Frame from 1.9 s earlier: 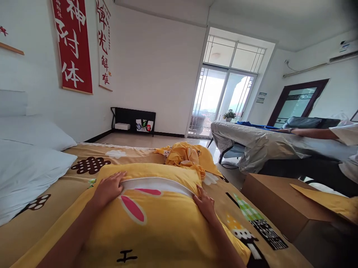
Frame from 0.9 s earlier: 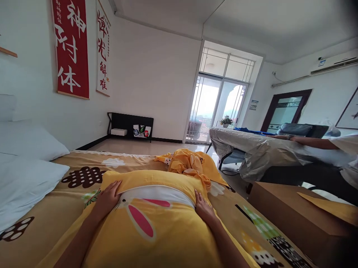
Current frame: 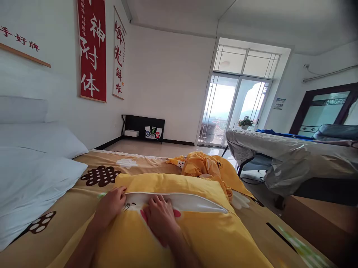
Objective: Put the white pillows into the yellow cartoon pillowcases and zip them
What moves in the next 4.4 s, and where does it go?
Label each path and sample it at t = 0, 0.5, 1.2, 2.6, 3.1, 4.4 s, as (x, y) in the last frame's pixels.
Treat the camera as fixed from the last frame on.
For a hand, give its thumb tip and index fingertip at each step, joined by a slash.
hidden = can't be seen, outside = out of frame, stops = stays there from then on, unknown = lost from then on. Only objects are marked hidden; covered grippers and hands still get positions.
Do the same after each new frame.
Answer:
left hand: (123, 193)/(126, 191) (120, 195)/(124, 196) (124, 210)/(123, 216) (138, 205)/(128, 218) (137, 207)/(124, 220) (119, 214)/(124, 221)
right hand: (148, 204)/(149, 207) (144, 215)/(143, 217) (130, 233)/(125, 225) (137, 216)/(132, 219) (138, 223)/(133, 226) (129, 216)/(129, 229)

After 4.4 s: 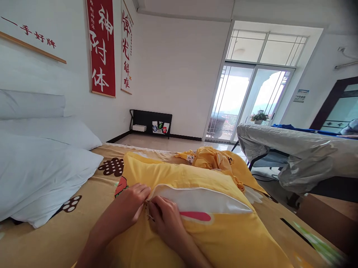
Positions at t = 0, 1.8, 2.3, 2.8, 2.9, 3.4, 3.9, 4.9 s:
pillow in yellow rabbit pillowcase: (185, 213) (177, 225) (185, 219) (213, 219) (218, 221) (210, 216) stops
right hand: (151, 203)/(151, 214) (202, 214)/(205, 226) (225, 210)/(225, 221) (229, 219)/(227, 226) (232, 227)/(231, 233) (235, 230)/(239, 240) (281, 233)/(287, 246) (283, 230)/(289, 240)

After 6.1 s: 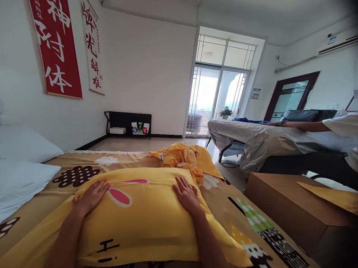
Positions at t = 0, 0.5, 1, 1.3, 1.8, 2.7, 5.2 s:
pillow in yellow rabbit pillowcase: (140, 212) (134, 219) (137, 240) (135, 239) (143, 237) (143, 232) (145, 219)
right hand: (174, 185)/(175, 178) (200, 202)/(196, 211) (217, 225)/(217, 233) (211, 194)/(211, 185) (156, 189)/(159, 182) (185, 203)/(181, 194) unknown

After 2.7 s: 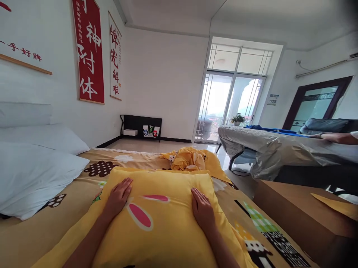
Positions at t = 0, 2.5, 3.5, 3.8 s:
pillow in yellow rabbit pillowcase: (158, 216) (157, 209) (160, 211) (161, 206)
left hand: (130, 185)/(132, 178) (113, 179)/(113, 188) unknown

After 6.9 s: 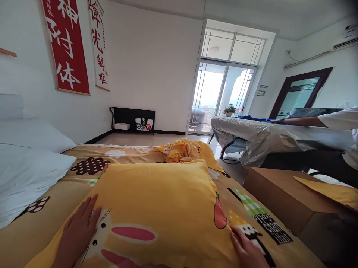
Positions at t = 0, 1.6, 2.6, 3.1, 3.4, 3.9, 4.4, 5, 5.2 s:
pillow in yellow rabbit pillowcase: (157, 216) (154, 205) outside (341, 189) (323, 185) stops
crumpled yellow cartoon pillowcase: (183, 152) (183, 152) (183, 152) (183, 152) (183, 152) (183, 152) (180, 153) (172, 210) (178, 216)
left hand: (97, 213)/(98, 196) (131, 203)/(133, 197) (189, 206)/(192, 195) (132, 203)/(133, 204) (132, 204)/(133, 204) (132, 204)/(133, 204) (132, 202)/(133, 205) (145, 211)/(143, 188) (164, 212)/(167, 189)
right hand: (230, 229)/(227, 223) (220, 197)/(210, 182) (341, 179)/outside (326, 191)/outside unknown

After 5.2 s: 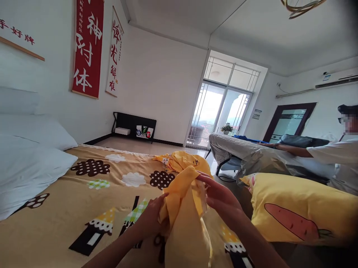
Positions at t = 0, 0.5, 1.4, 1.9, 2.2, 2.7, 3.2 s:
crumpled yellow cartoon pillowcase: (183, 216) (169, 247) (179, 239) (180, 242) (180, 241) (176, 249) (171, 250)
left hand: (163, 219)/(167, 198) (125, 252)/(140, 229) (125, 216)/(119, 226) (126, 213)/(126, 214) (136, 232)/(140, 221) (117, 218)/(118, 219) outside/(123, 266)
right hand: (204, 200)/(194, 178) outside (236, 212)/(232, 208) (221, 225)/(217, 217) (198, 258)/(188, 239) outside outside/(188, 265)

